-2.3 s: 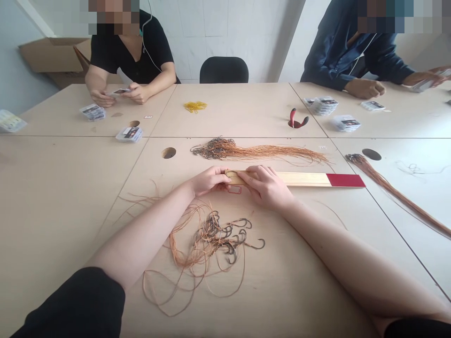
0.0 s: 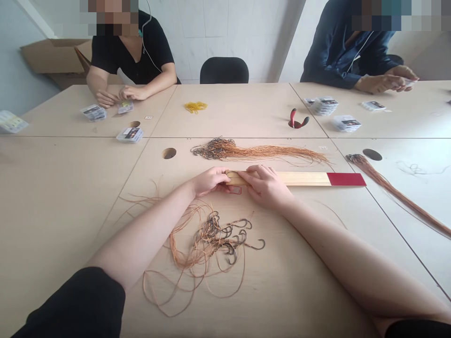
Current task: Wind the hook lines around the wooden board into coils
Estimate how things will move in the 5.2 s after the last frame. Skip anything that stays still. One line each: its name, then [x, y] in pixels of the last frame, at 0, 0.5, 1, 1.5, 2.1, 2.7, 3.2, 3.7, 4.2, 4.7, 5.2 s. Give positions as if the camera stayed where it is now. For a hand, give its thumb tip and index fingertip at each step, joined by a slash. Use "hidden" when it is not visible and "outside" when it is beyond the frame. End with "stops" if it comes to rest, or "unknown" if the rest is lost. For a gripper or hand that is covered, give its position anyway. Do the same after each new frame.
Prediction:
right hand: [250, 185]/[238, 173] [249, 183]/[237, 174] [247, 184]/[237, 175] [246, 187]/[237, 177] [246, 186]/[239, 184] [246, 184]/[239, 184] [247, 184]/[238, 182] [248, 184]/[237, 180] [250, 184]/[237, 178] [251, 185]/[239, 179] [260, 183]/[262, 189]

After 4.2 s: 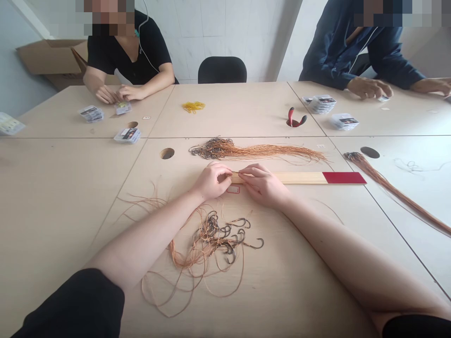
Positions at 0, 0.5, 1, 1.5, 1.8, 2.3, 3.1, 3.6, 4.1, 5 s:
fishing hook with orange line: [234, 172] [234, 171] [236, 166] [235, 158] [235, 158] [238, 158] hidden hidden hidden hidden
left hand: [231, 178]/[235, 177] [231, 177]/[234, 174] [228, 172]/[231, 165] [204, 150]/[205, 146] [205, 151]/[200, 146] [202, 151]/[198, 149] [206, 159]/[203, 147] [234, 190]/[241, 182] [223, 179]/[237, 173] [234, 185]/[232, 171]
right hand: [248, 183]/[235, 178] [249, 184]/[237, 178] [259, 182]/[260, 188] [267, 166]/[265, 169] [267, 163]/[263, 165] [279, 158]/[276, 160] [282, 160]/[281, 151] [278, 159]/[280, 149] [230, 212]/[222, 204] [236, 220]/[234, 223]

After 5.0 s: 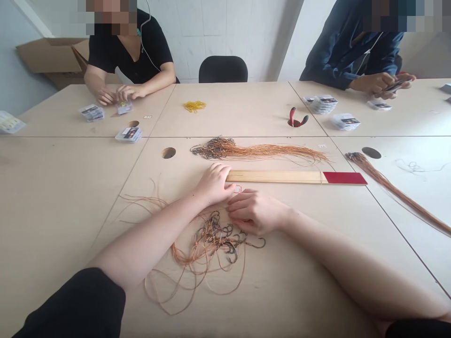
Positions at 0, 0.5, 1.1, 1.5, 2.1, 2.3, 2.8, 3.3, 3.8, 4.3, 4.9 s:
wooden board with red end: [295, 177] [299, 177] stops
fishing hook with orange line: [256, 246] [256, 246] [256, 246] [256, 246] [253, 236] [253, 236] [249, 235] [245, 237] [259, 246] [282, 229] hidden
left hand: [236, 185]/[233, 171] [237, 183]/[235, 173] [242, 185]/[241, 178] stops
right hand: [238, 220]/[236, 223] [247, 217]/[250, 214] [246, 219]/[252, 218] [262, 240]/[256, 222] [265, 230]/[262, 224] [264, 229]/[262, 222] [258, 228]/[258, 223] [255, 230]/[257, 235] [271, 238]/[267, 245] [300, 217]/[306, 225] unknown

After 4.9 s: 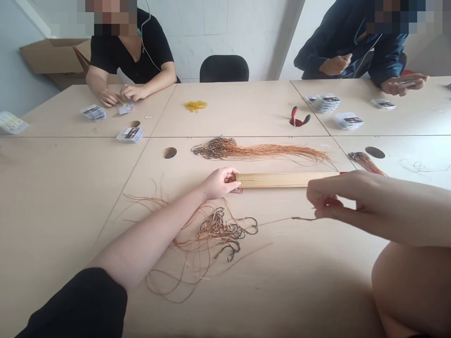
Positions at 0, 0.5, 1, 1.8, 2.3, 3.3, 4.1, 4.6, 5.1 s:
fishing hook with orange line: hidden hidden hidden [243, 179] [241, 178] [240, 177] [237, 170] stops
left hand: [243, 185]/[242, 179] [242, 184]/[242, 179] [242, 183]/[242, 180] [244, 184]/[248, 182] [246, 183]/[250, 179] [245, 181]/[243, 189] [238, 170]/[239, 170] [238, 170]/[238, 171] [237, 172]/[236, 167]

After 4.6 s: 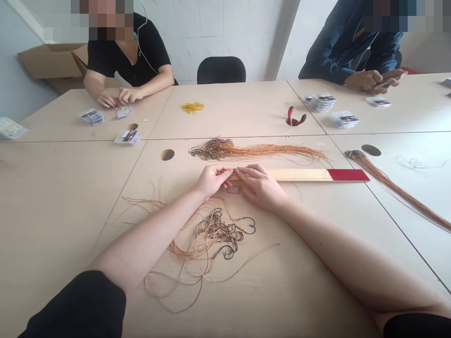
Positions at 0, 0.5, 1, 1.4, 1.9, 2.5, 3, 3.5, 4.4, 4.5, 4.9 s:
wooden board with red end: [298, 175] [299, 175] [303, 177] [305, 180] [304, 177] stops
left hand: [235, 171]/[235, 172] [234, 172]/[234, 168] [241, 183]/[239, 175] [242, 185]/[240, 176] [239, 189]/[241, 181] [238, 186]/[242, 183] [237, 186]/[241, 185] stops
right hand: [244, 186]/[232, 172] [244, 186]/[234, 174] [243, 181]/[241, 180] [246, 177]/[249, 180] stops

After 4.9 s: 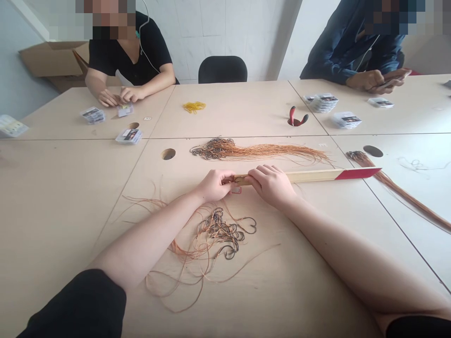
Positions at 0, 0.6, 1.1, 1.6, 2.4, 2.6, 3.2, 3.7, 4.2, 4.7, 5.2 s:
left hand: [238, 187]/[240, 185] [238, 186]/[240, 185] [237, 185]/[239, 185] [233, 179]/[242, 176] [229, 179]/[243, 172] [229, 180]/[243, 172] [229, 181]/[244, 173] [229, 180]/[244, 174] [230, 181]/[244, 174] [236, 183]/[244, 179] [241, 189]/[241, 187]
right hand: [248, 177]/[252, 180] [247, 177]/[251, 181] [247, 177]/[252, 181] [247, 178]/[252, 180] [247, 179]/[253, 180] [247, 181]/[252, 180] [247, 182]/[251, 180] [248, 182]/[248, 179] [252, 183]/[238, 182] [253, 183]/[240, 182] [253, 178]/[243, 177]

